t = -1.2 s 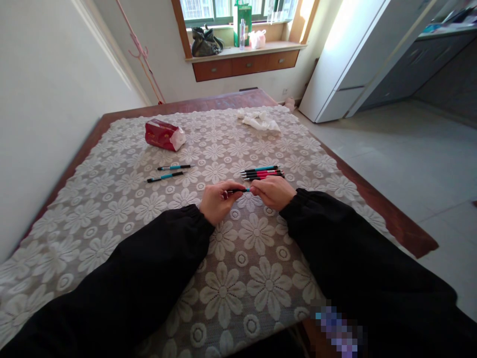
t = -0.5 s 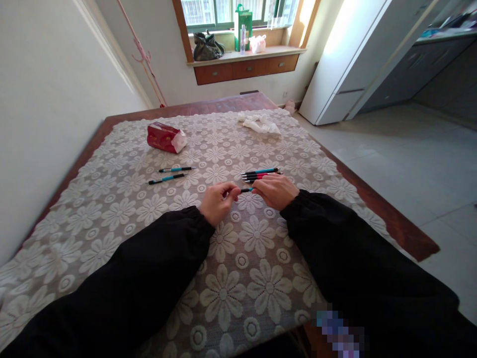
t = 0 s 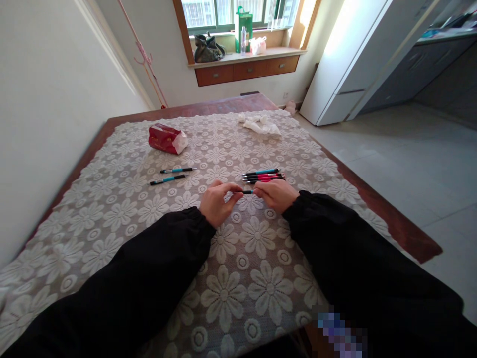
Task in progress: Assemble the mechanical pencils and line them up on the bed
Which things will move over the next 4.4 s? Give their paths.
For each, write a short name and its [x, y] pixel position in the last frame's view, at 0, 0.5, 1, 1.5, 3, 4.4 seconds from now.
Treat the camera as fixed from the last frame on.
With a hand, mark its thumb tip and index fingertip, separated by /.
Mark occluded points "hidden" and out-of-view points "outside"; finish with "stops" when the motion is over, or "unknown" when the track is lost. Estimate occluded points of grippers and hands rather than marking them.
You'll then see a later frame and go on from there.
blue and black mechanical pencil: [253, 192] [254, 193] [253, 190] [249, 179] [268, 183] [265, 184]
left hand: [241, 191]/[241, 190] [241, 194]/[241, 197] [239, 191]/[238, 202] [233, 185]/[235, 190] [245, 199]/[245, 178] [248, 204]/[243, 179]
right hand: [252, 190]/[257, 194] [252, 192]/[260, 201] [251, 192]/[257, 193] [268, 174]/[262, 174] [281, 185]/[281, 180] unknown

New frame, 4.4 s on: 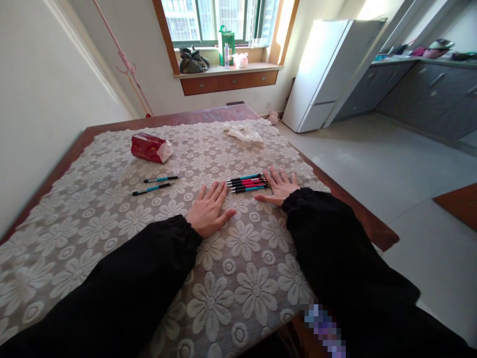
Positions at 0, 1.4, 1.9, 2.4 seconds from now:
left hand: [234, 210]/[229, 186] [231, 211]/[228, 187] [230, 211]/[228, 187] [216, 201]/[219, 188]

